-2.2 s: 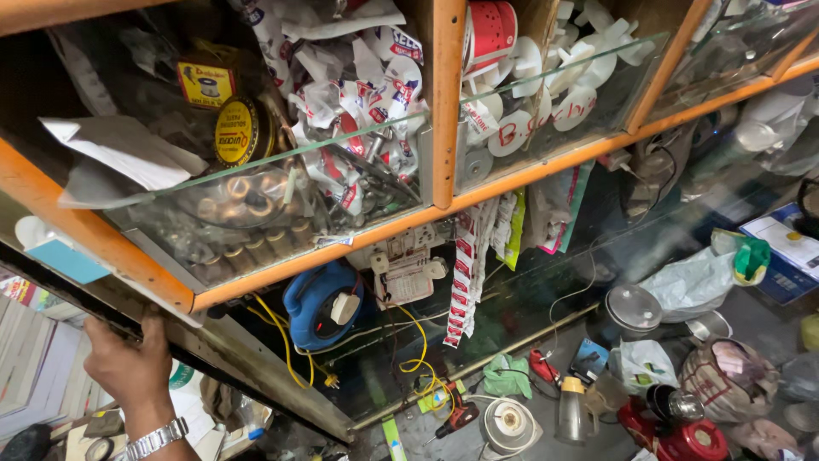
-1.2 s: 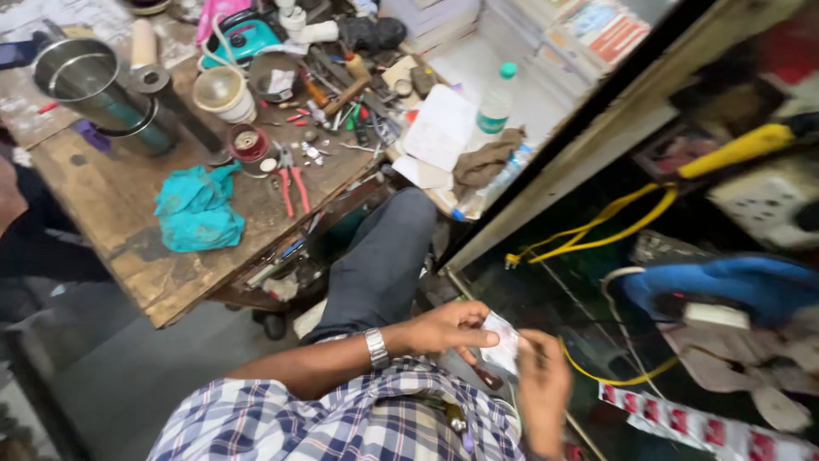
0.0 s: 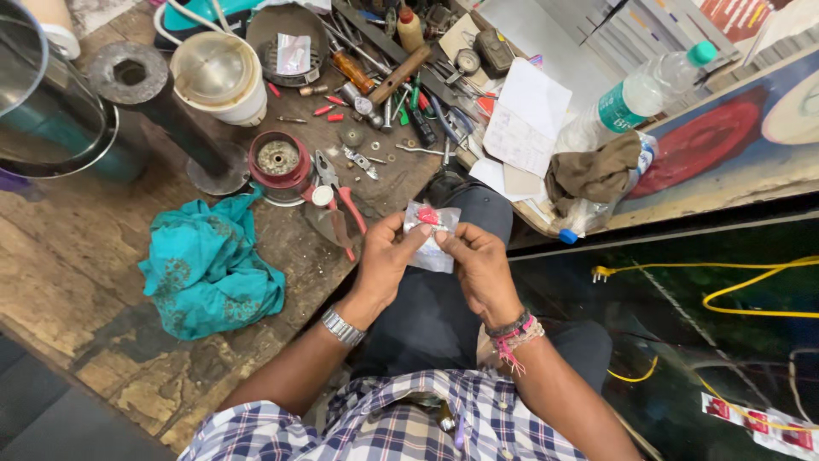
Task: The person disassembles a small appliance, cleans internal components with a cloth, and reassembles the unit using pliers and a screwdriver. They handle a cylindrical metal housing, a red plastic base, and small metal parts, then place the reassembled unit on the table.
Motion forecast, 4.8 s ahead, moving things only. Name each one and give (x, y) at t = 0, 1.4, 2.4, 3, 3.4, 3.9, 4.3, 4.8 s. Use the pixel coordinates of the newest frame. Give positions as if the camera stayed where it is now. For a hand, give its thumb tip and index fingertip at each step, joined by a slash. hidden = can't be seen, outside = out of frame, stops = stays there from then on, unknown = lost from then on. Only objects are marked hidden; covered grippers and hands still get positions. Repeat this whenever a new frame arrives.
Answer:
small silver plastic packet: (430, 237) (316, 145) (298, 160) (305, 145) (335, 159) (342, 253) (372, 241) (369, 209)
left hand: (425, 228)/(431, 223) (315, 134)/(311, 132) (307, 141)/(302, 139) (307, 130)/(298, 128) (337, 143)/(327, 143) (329, 246)/(326, 242) (363, 234)/(347, 244) (361, 205)/(348, 215)
right hand: (440, 235)/(438, 239) (335, 134)/(332, 127) (323, 151)/(318, 136) (386, 144)/(383, 131) (366, 153)/(357, 154) (340, 229)/(335, 226) (358, 212)/(357, 217) (346, 173)/(341, 173)

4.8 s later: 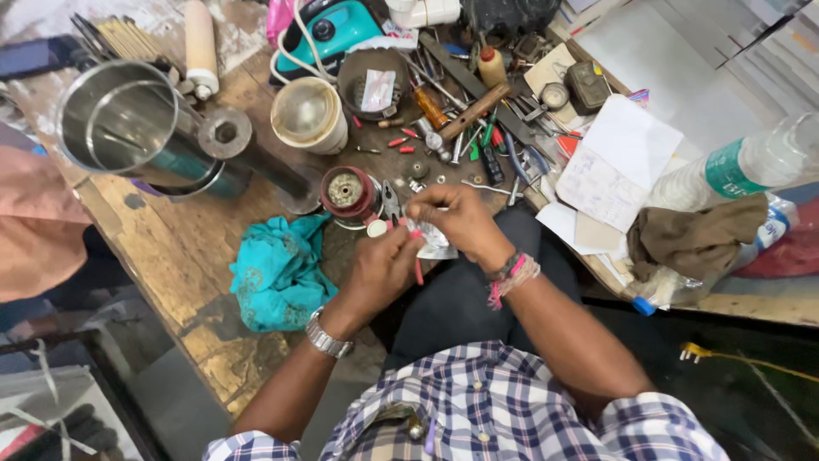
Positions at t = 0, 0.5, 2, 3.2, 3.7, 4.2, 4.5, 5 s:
small silver plastic packet: (433, 241) (390, 303) (350, 288) stops
small metal mixer blade: (426, 195) (426, 195) hidden (388, 143) (387, 144) (384, 135) stops
thin metal blade shaft: hidden hidden (372, 140) (386, 155) stops
left hand: (419, 244)/(406, 251) (374, 313)/(369, 318) (374, 146)/(378, 142) (382, 160)/(388, 152) (379, 155)/(387, 157) stops
right hand: (409, 209)/(406, 207) (404, 286)/(396, 280) (425, 205)/(435, 197) (415, 200)/(417, 193) (426, 207)/(422, 200) (398, 147)/(395, 137) (400, 149)/(391, 140) (396, 148)/(387, 133)

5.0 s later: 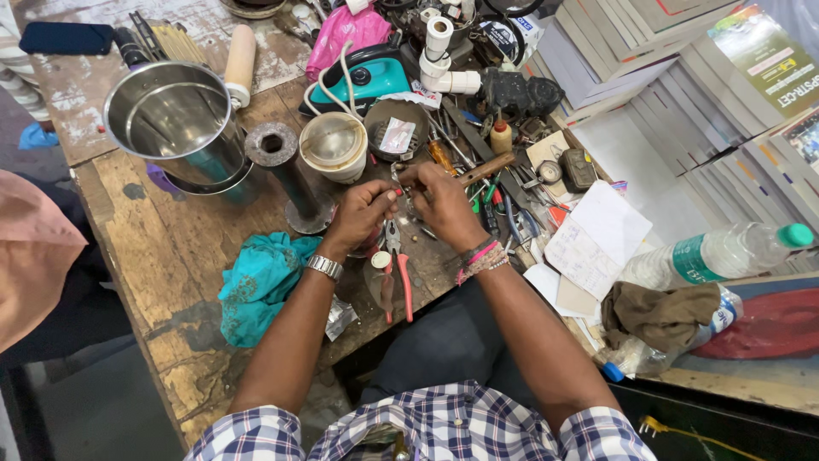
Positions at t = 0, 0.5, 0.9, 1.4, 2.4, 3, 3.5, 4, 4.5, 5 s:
red-handled pliers: (395, 269) (395, 269) (395, 269) (395, 269) (413, 249) (428, 247) (419, 240) (407, 247) (426, 240) (424, 258)
teal cloth: (261, 287) (261, 287) (261, 287) (261, 287) (261, 287) (261, 287) (261, 287) (261, 287) (272, 285) (346, 218)
small metal mixer blade: (397, 174) (397, 174) (398, 173) (396, 174) (378, 168) (392, 186) (395, 195) (380, 201) (403, 195) (375, 208)
thin metal blade shaft: (399, 192) (399, 192) (398, 191) (399, 192) (383, 177) (383, 192) (380, 202) (384, 202) (387, 202) hidden
left hand: (393, 195)/(399, 195) (393, 194)/(399, 194) (393, 194)/(399, 196) (391, 195)/(396, 197) (373, 177)/(374, 186) (380, 196)/(375, 193) (392, 213)/(374, 192) (369, 192)/(372, 189) (249, 294)/(250, 252) (333, 251)/(329, 219)
right hand: (412, 193)/(406, 178) (414, 183)/(415, 178) (411, 190)/(409, 181) (411, 186)/(413, 179) (422, 265)/(435, 272) (419, 288)/(411, 268) (417, 290)/(415, 276) (412, 299)/(410, 280) (427, 292)/(421, 275) (439, 305)/(421, 264)

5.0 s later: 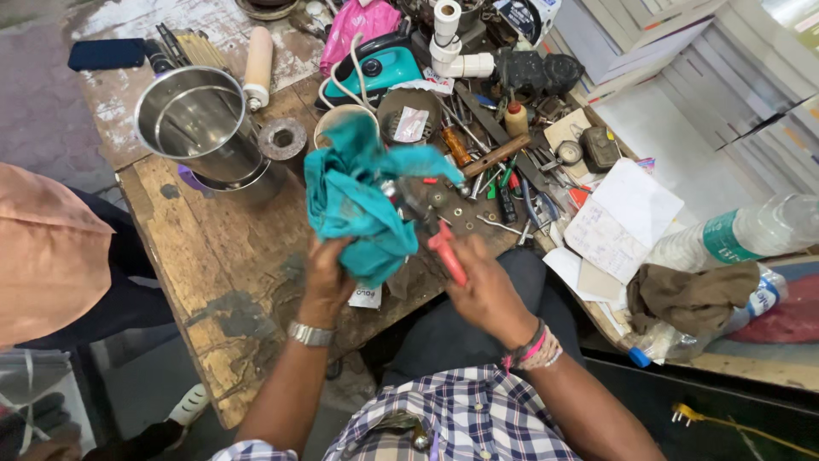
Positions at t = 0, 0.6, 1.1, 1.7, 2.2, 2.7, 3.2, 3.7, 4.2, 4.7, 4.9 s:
red-handled pliers: (435, 236) (447, 254) (455, 220) (421, 253) (463, 226) (449, 226) (465, 220) (474, 261) (483, 225) (457, 257) (438, 281)
teal cloth: (362, 202) (401, 221) (401, 200) (423, 197) (414, 190) (405, 182) (413, 181) (416, 244) (343, 198) (277, 285) (277, 285)
small metal mixer blade: (390, 191) hidden hidden (415, 213) (418, 213) (412, 204) (418, 214) (416, 273) (414, 209) (438, 204) (425, 226)
thin metal blade shaft: hidden hidden hidden hidden hidden hidden hidden hidden (402, 210) (428, 202) (407, 227)
left hand: (351, 235)/(347, 204) (380, 206)/(397, 196) (397, 199)/(410, 178) (423, 208)/(444, 193) (406, 179)/(420, 164) (403, 186)/(416, 168) (394, 190)/(410, 170) (403, 254)/(427, 220) (323, 206)/(314, 181) (363, 250)/(344, 213) (422, 241)/(420, 200)
right hand: (456, 285)/(436, 244) (480, 289)/(466, 264) (491, 251)/(466, 216) (426, 281)/(405, 247) (513, 253)/(489, 220) (491, 261)/(474, 224) (509, 243)/(504, 209) (534, 300)/(501, 232) (501, 267)/(502, 216) (462, 294)/(446, 279) (458, 319)/(433, 300)

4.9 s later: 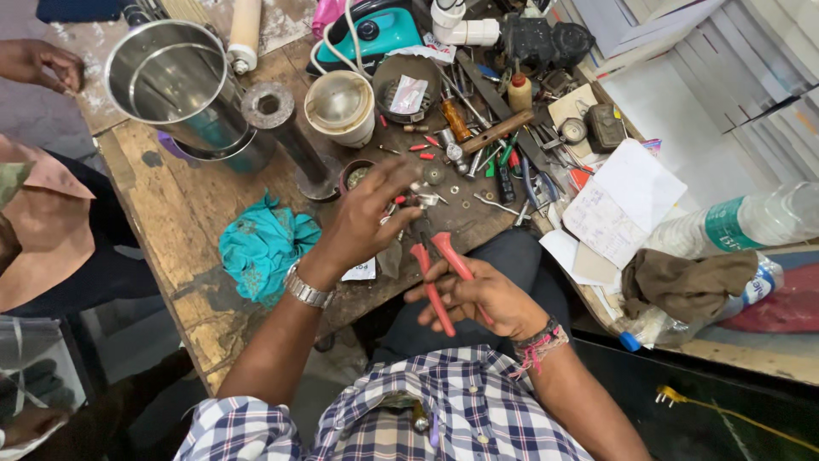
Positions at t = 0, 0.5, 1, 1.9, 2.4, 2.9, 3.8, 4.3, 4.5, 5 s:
red-handled pliers: (431, 256) (365, 280) (383, 285) stops
small steel mixer jar with red base: (357, 179) (357, 179) (357, 179) (357, 195) (440, 187) (428, 195) (401, 214) (380, 223) stops
small metal mixer blade: (420, 199) (283, 215) (412, 191) (334, 190) hidden hidden hidden (340, 176) (372, 154) (383, 165)
thin metal blade shaft: (401, 200) hidden hidden (348, 185) (423, 192) hidden hidden (348, 175) (382, 148) (393, 160)
left hand: (417, 214)/(416, 171) (285, 208)/(292, 203) (409, 206)/(427, 204) (343, 197)/(341, 179) (414, 205)/(409, 184) (426, 198)/(420, 191) (400, 214)/(415, 186) (338, 190)/(336, 177) (372, 161)/(369, 149) (385, 173)/(381, 161)
right hand: (451, 296)/(426, 276) (386, 301)/(369, 275) (419, 219)/(417, 201) (356, 204)/(352, 156) (482, 160)/(456, 162) (465, 164)/(445, 167) (394, 236)/(452, 141) (371, 239)/(378, 184) (386, 233)/(388, 194) (497, 195)/(499, 187)

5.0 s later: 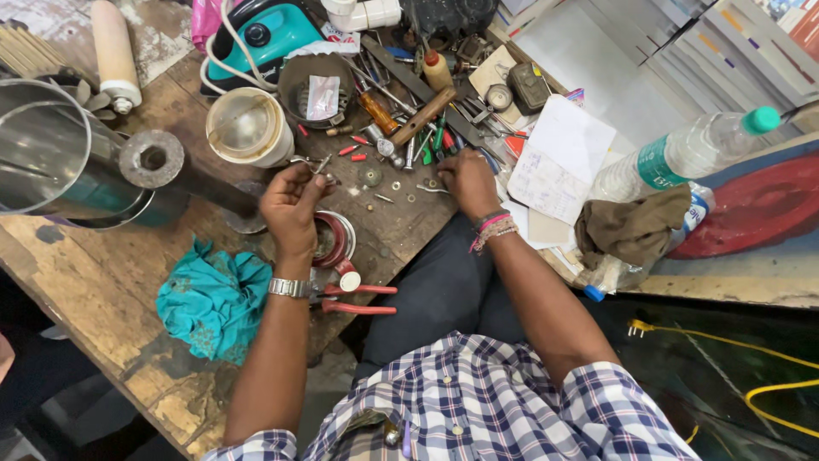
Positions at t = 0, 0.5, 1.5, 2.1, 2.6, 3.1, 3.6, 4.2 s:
small oil bottle with red nozzle: (436, 70) (436, 70) (436, 70) (436, 70) (436, 59) (360, 109) (350, 116) (420, 147)
small metal mixer blade: (314, 172) (314, 172) (329, 172) (327, 170) (315, 161) (332, 164) (328, 162) (328, 171)
thin metal blade shaft: (322, 164) (326, 166) (345, 168) (342, 169) (322, 156) (341, 154) (337, 152) (331, 157)
left hand: (318, 179)/(310, 168) (321, 179)/(314, 166) (336, 180)/(332, 168) (329, 182)/(326, 169) (314, 170)/(313, 157) (334, 168)/(330, 153) (333, 164)/(326, 149) (326, 168)/(321, 156)
right hand: (440, 173)/(439, 165) (430, 179)/(433, 174) (361, 166)/(359, 157) (372, 155)/(368, 143) (414, 66)/(432, 34) (377, 107)/(358, 91) (362, 124)/(345, 109) (414, 165)/(421, 132)

